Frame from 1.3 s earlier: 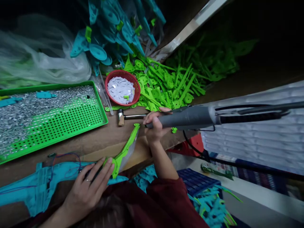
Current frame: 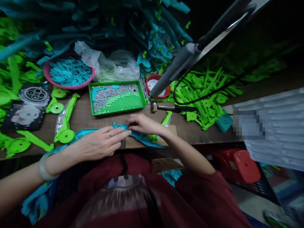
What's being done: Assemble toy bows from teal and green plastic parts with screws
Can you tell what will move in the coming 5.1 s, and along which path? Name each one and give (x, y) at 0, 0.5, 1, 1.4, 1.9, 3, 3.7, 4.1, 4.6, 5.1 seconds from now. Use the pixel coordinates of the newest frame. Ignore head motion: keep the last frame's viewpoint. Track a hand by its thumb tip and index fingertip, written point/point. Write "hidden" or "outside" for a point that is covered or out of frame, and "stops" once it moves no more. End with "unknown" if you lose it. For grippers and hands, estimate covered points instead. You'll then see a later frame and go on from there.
left hand: (116, 144)/(119, 142) (115, 137)/(121, 135) (118, 135)/(123, 134) (123, 128)/(125, 128) (117, 125)/(120, 125) (125, 135)/(128, 131) (122, 136)/(123, 134) (120, 134)/(122, 133) (124, 141)/(124, 133) (121, 141)/(125, 136)
right hand: (129, 128)/(128, 130) (132, 128)/(127, 129) (121, 148)/(119, 141) (132, 128)/(127, 130) (125, 120)/(127, 122) (130, 120)/(128, 122) (125, 123)/(126, 125) (128, 124)/(125, 123) (126, 123)/(126, 125) (125, 123)/(125, 125)

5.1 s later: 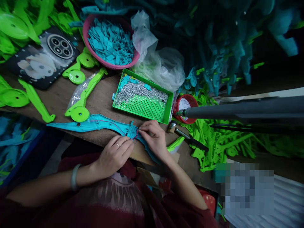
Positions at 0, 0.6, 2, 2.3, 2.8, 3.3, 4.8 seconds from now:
teal bow half with wires: (131, 131) (130, 131) (124, 129) (124, 128) (124, 128) (124, 129) hidden
left hand: (130, 149)/(134, 144) (134, 145)/(135, 139) (135, 142)/(138, 137) (134, 142)/(137, 139) (133, 142)/(138, 136) (129, 149)/(136, 144) unknown
right hand: (141, 131)/(140, 133) (141, 131)/(139, 133) (145, 144)/(142, 142) (144, 143)/(141, 140) (146, 141)/(141, 136) (144, 147)/(139, 138) unknown

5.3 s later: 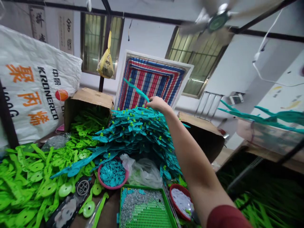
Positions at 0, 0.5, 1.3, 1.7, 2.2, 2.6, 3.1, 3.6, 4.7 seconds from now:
teal bow cover half: (145, 96) (133, 166) outside outside outside outside outside outside outside
right hand: (146, 107)/(146, 106) outside unknown

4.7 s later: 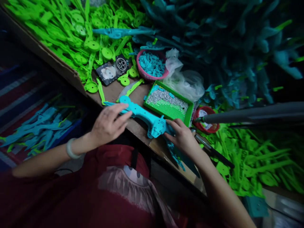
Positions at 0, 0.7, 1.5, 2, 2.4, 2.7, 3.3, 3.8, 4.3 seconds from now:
grey electric screwdriver: (252, 115) (252, 115) (252, 115) (252, 115) (252, 115) (252, 115) (252, 115) (258, 81) (218, 88)
teal bow cover half: (156, 126) (160, 129) (149, 125) (150, 123) (150, 126) (150, 126) (160, 134) (162, 132) (159, 128)
green bow limb with clear blade: (130, 90) (130, 90) (127, 97) (130, 97) (128, 101) (130, 98) stops
left hand: (126, 124)/(133, 113) (120, 118)/(128, 104) (120, 129)/(125, 122) (121, 127)/(123, 119) (122, 132)/(122, 128) (124, 129)/(121, 126) (132, 137)/(127, 139) (158, 141)/(167, 136) (158, 138)/(165, 134)
right hand: (165, 132)/(164, 123) (178, 143)/(178, 136) (144, 131)/(141, 119) (144, 131)/(142, 118) (143, 133)/(141, 120) (142, 133)/(142, 122) (220, 142)/(222, 143) (216, 90)/(231, 80) (190, 88)/(194, 87)

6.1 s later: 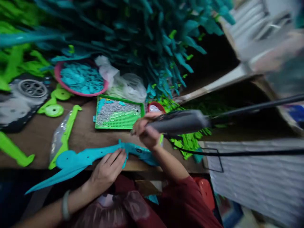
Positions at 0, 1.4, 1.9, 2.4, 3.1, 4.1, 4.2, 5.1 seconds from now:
grey electric screwdriver: hidden (167, 127) (173, 174) (163, 134) (153, 96) (186, 90) (189, 92) (165, 99)
left hand: (120, 164)/(127, 156) (118, 164)/(124, 156) (118, 165)/(123, 157) (121, 154)/(124, 147) (119, 102)/(118, 104) (134, 119)/(135, 120) (134, 120)/(135, 121) (131, 136)/(132, 135)

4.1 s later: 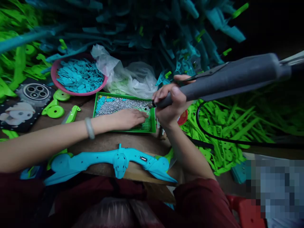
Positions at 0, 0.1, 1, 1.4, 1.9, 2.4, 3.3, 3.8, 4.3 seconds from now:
grey electric screwdriver: (221, 81) (228, 84) (182, 96) (183, 91) hidden hidden (237, 215) (235, 227) outside
left hand: (140, 122)/(141, 123) (141, 122)/(143, 123) (129, 146)/(133, 143) (146, 161)/(147, 164) (145, 162)/(150, 164) (140, 161)/(144, 159) (128, 163)/(125, 168) (129, 167)/(133, 170) (137, 167)/(143, 166)
right hand: (177, 88)/(173, 86) (180, 89)/(182, 85) (158, 99)/(161, 95) (160, 99)/(157, 92) unknown

